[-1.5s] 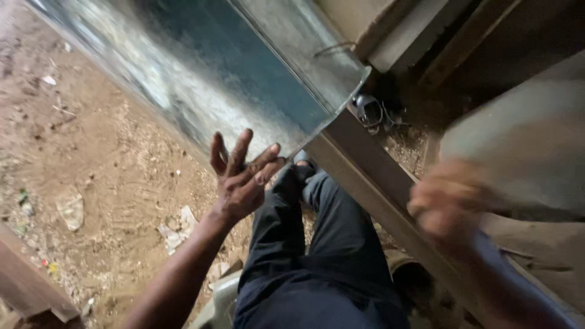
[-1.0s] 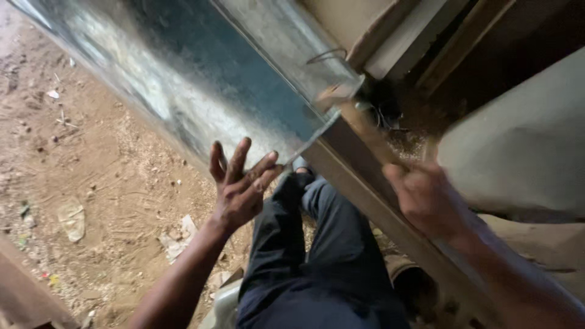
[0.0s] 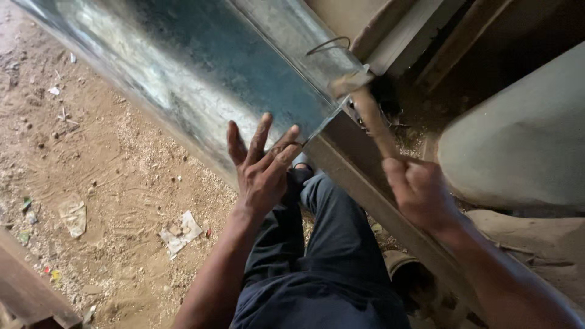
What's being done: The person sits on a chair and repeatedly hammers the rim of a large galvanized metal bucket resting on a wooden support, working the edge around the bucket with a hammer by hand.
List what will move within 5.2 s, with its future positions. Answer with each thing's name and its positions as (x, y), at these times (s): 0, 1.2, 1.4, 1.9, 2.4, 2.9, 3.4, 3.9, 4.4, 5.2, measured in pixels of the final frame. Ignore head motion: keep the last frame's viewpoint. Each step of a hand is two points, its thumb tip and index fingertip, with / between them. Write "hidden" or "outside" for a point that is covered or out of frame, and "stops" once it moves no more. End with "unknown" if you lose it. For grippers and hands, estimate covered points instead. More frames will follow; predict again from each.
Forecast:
large galvanized metal bucket: (210, 66) (220, 70) (213, 65) (213, 63) (226, 79) (222, 71) (230, 83) (214, 70) (208, 54) (211, 53)
wooden-handled hammer: (377, 126) (455, 121) (362, 141) (414, 116) (466, 143) (370, 139) (489, 142) (369, 142) (390, 144) (379, 154)
left hand: (305, 161)/(298, 148) (284, 153)/(298, 142) (286, 152)/(298, 144) (288, 154)/(300, 140) (289, 158)/(301, 149) (290, 160)/(300, 149) (289, 158)/(301, 149) (283, 161)/(292, 153) (275, 161)/(295, 148) (273, 146)/(290, 140)
right hand: (394, 169)/(397, 187) (429, 176)/(421, 176) (396, 174)/(396, 176) (414, 179)/(415, 176) (441, 184)/(424, 188) (402, 177)/(402, 185) (399, 181)/(406, 185) (387, 182)/(392, 187) (389, 186)/(382, 202) (358, 218)/(367, 216)

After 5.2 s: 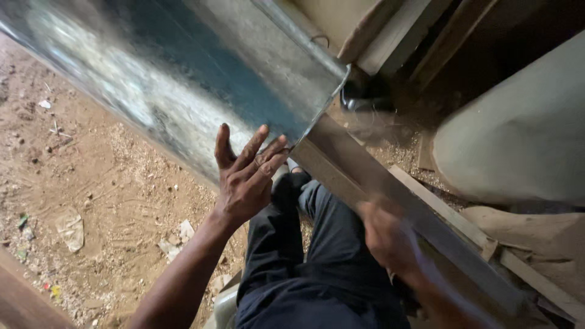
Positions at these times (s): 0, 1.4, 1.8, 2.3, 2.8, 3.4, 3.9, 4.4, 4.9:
large galvanized metal bucket: (192, 66) (201, 68) (198, 63) (198, 65) (197, 75) (201, 79) (193, 67) (189, 64) (194, 72)
wooden-handled hammer: (379, 160) (460, 122) (372, 135) (416, 101) (440, 134) (485, 132) (419, 123) (385, 114) (409, 128)
left hand: (266, 160)/(284, 153) (256, 165)/(274, 164) stops
right hand: (361, 230)/(371, 226) (438, 171)/(426, 175) (413, 172)/(411, 177) (434, 170)/(420, 179) (422, 181)/(408, 183) (445, 184)/(432, 179) (402, 193)/(399, 199) (411, 182)/(409, 185) (405, 180)/(395, 187)

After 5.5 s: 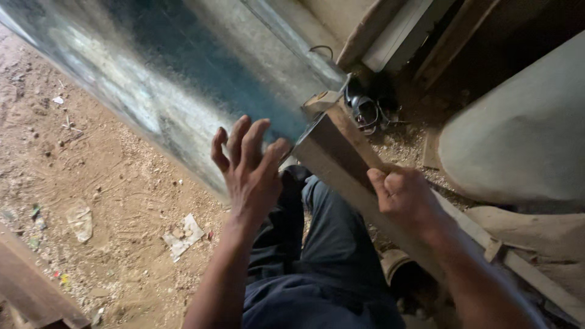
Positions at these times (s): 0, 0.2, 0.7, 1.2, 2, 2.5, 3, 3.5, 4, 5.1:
large galvanized metal bucket: (187, 73) (191, 77) (213, 78) (209, 83) (190, 82) (190, 87) (195, 85) (207, 101) (211, 100) (204, 100)
wooden-handled hammer: (355, 139) (352, 144) (350, 156) (353, 154) (382, 163) (406, 172) (390, 171) (368, 152) (432, 143) (416, 146)
left hand: (273, 152)/(282, 145) (273, 154)/(281, 154) (276, 161)/(282, 159) (274, 160)/(286, 158) (287, 170)/(294, 162) (290, 181)/(298, 168) (286, 176)/(296, 166) (274, 163)/(282, 171) (275, 161)/(279, 161) (270, 157)/(274, 145)
right hand: (373, 173)/(382, 186) (368, 180)/(379, 195) (370, 194)/(373, 196) (364, 196)/(386, 205) (383, 202)/(398, 194) (396, 211)/(412, 216) (391, 203)/(403, 199) (395, 198)/(396, 199) (406, 200)/(404, 206) (411, 194)/(406, 209)

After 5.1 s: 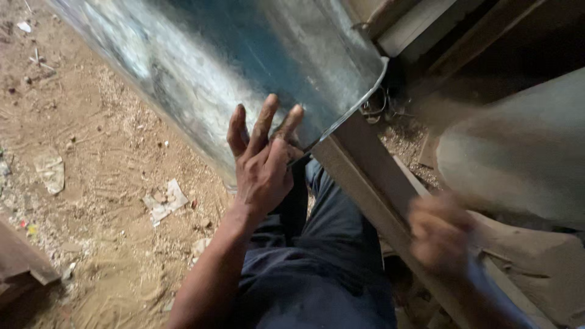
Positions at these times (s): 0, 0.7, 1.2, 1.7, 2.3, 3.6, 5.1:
large galvanized metal bucket: (229, 60) (226, 55) (227, 54) (219, 49) (216, 57) (200, 19) (204, 22)
wooden-handled hammer: (439, 160) (427, 154) (518, 153) (569, 190) (442, 168) (539, 228) (548, 140)
left hand: (288, 138)/(295, 127) (289, 143)/(295, 125) (289, 153)/(290, 161) (287, 149)/(292, 149) (273, 160)/(266, 168) (272, 107)/(278, 103) (262, 116)/(253, 131)
right hand: (423, 207)/(411, 219) (447, 193)/(428, 207) (484, 197)/(459, 210) (561, 182)/(524, 206) (413, 206)/(409, 226) (434, 228)/(407, 210) (493, 165)/(456, 172)

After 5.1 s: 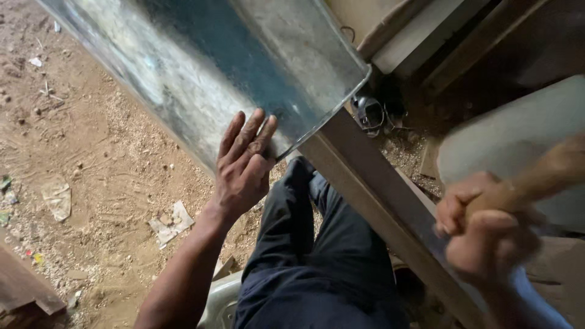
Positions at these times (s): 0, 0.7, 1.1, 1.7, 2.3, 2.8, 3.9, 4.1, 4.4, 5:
large galvanized metal bucket: (219, 62) (219, 65) (217, 63) (216, 66) (208, 56) (211, 67) (208, 80) (204, 72) (202, 74) (208, 81)
wooden-handled hammer: (548, 172) (538, 169) (476, 135) (492, 138) (366, 132) (524, 159) (500, 214) (351, 143) (347, 150) (485, 217)
left hand: (272, 146)/(263, 160) (270, 148)/(263, 162) (268, 147)/(261, 162) (266, 144)/(259, 161) (268, 144)/(262, 159) (270, 145)/(265, 159) (270, 145)/(267, 156) (267, 147)/(268, 149) (272, 149)/(269, 155) (274, 146)/(271, 150)
right hand: (497, 194)/(461, 200) (410, 200)/(413, 199) (421, 184)/(415, 194) (445, 187)/(430, 202) (402, 179)/(402, 191) (442, 186)/(426, 193) (439, 205)/(418, 206) (383, 190)/(384, 194) (388, 192)/(386, 203) (424, 201)/(404, 207)

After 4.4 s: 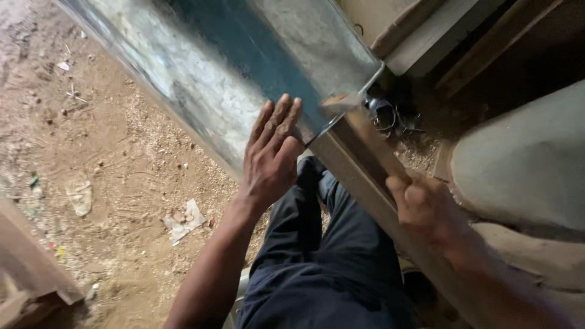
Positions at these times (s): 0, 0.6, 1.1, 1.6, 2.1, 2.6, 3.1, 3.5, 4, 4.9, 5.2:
large galvanized metal bucket: (229, 62) (234, 69) (229, 59) (231, 55) (226, 52) (223, 46) (208, 26) (212, 25) (224, 41) (216, 36) (218, 37)
wooden-handled hammer: (375, 144) (536, 216) (376, 144) (490, 140) (392, 140) (385, 142) (408, 129) (484, 124) outside (410, 109) (450, 99)
left hand: (296, 141)/(292, 147) (298, 138)/(295, 142) (296, 138)/(295, 142) (290, 145)/(285, 156) (289, 145)/(284, 157) (277, 164)/(280, 159) (290, 118)/(312, 104) (290, 118)/(305, 117) (281, 125)/(297, 119) (272, 130)/(284, 129) (272, 132)/(283, 132)
right hand: (419, 188)/(415, 200) (464, 197)/(438, 205) (399, 194)/(404, 199) (450, 194)/(433, 191) (417, 183)/(423, 190) (402, 182)/(403, 182) (410, 190)/(404, 216) (421, 206)/(412, 217) (542, 249)/(478, 230) (440, 171)/(440, 184) (460, 158)/(445, 170)

